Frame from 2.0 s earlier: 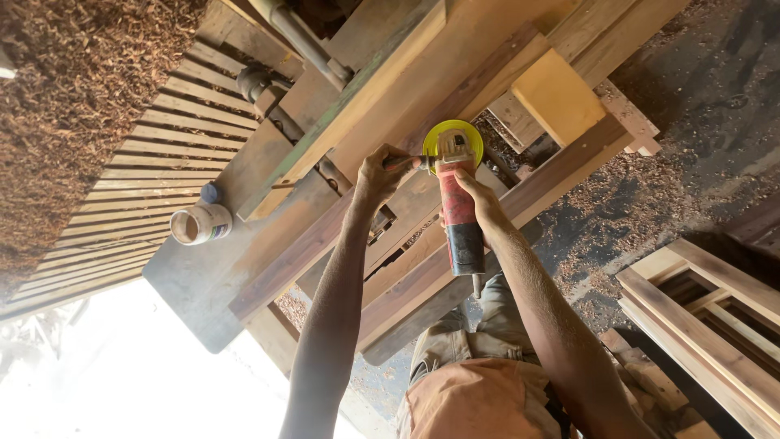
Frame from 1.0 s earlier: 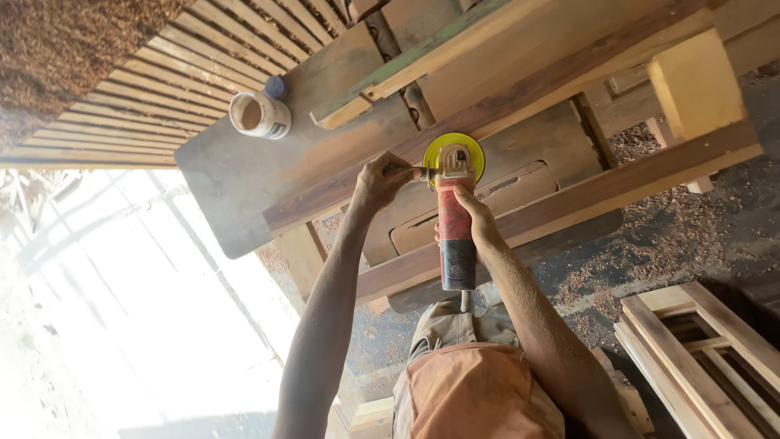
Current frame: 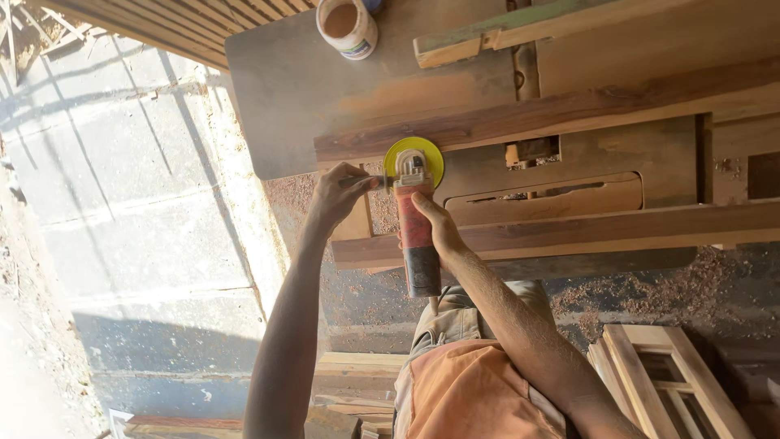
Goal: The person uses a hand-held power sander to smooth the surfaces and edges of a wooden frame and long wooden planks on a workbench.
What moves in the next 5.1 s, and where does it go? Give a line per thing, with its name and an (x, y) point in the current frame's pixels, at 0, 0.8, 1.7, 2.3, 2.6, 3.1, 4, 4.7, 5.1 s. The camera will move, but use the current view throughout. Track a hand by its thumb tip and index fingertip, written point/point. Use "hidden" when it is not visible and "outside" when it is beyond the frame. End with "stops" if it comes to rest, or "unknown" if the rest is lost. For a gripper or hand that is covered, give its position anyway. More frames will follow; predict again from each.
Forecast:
red and black power sander with yellow disc: (416, 217) (352, 177) (457, 171) (535, 170) (577, 167) (649, 163) outside outside outside
long rectangular wooden frame: (579, 174) (579, 174) (579, 174) (579, 174) (579, 174) (579, 174) (579, 174) (579, 174) (516, 185)
left hand: (376, 181)/(364, 176) (301, 190)/(301, 190) (404, 168)/(395, 166) (478, 158)/(463, 157) (520, 153)/(501, 153) (588, 140)/(564, 138) (775, 104)/(733, 97) (714, 202)/(734, 159) (519, 260)/(528, 214)
right hand: (416, 194)/(404, 207) (324, 174)/(347, 176) (439, 160)/(451, 169) (520, 154)/(525, 166) (563, 151)/(566, 167) (642, 141)/(632, 158) outside outside outside

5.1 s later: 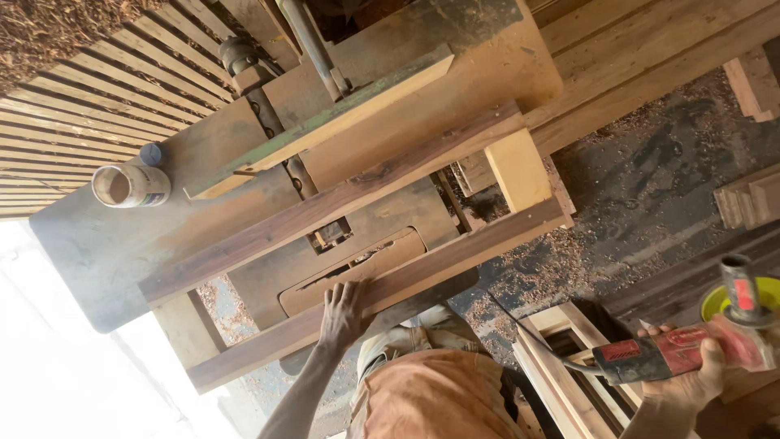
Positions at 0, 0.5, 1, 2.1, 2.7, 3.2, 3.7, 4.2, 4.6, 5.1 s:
red and black power sander with yellow disc: (689, 348) (634, 370) (386, 308) (242, 339) (237, 336) (236, 340) (235, 339) (222, 346) (233, 336) (229, 343)
long rectangular wooden frame: (362, 248) (339, 249) (323, 203) (301, 229) (296, 233) (294, 232) stops
left hand: (376, 315)/(365, 276) (304, 308)/(310, 266) (299, 242)/(290, 201) (222, 315)/(214, 282) (210, 320)/(208, 287) (208, 318)/(206, 286) (203, 318)/(197, 285) (201, 316)/(195, 286) (195, 324)/(187, 294) (197, 324)/(191, 293)
right hand: (709, 347)/(691, 338) (637, 372)/(625, 355) (377, 325)/(382, 307) (219, 351)/(238, 333) (208, 345)/(225, 325) (207, 349)/(226, 331) (216, 354)/(235, 338) (199, 360)/(218, 342) (212, 351)/(233, 333) (210, 359)/(230, 340)

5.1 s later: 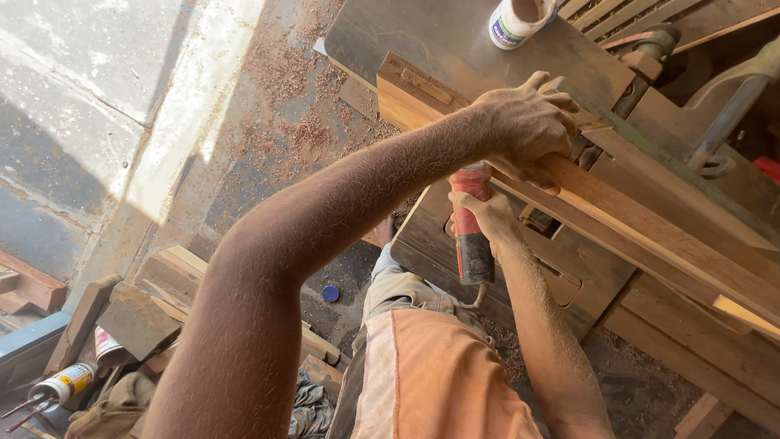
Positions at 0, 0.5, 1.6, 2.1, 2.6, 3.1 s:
red and black power sander with yellow disc: (470, 205) (463, 202) (526, 245) (468, 207) (533, 257) (538, 266)
long rectangular wooden frame: (587, 207) (584, 204) (608, 211) (605, 207) (610, 213) (609, 215)
left hand: (551, 195)/(555, 165) (547, 192)/(550, 162) (547, 189)/(560, 160) (546, 188)/(555, 156) (515, 168)/(561, 158) (512, 175)/(556, 156)
right hand: (453, 197)/(458, 198) (446, 197)/(451, 197) (513, 232)/(512, 235) (457, 199)/(460, 198) (524, 247)/(520, 251) (531, 255)/(528, 252)

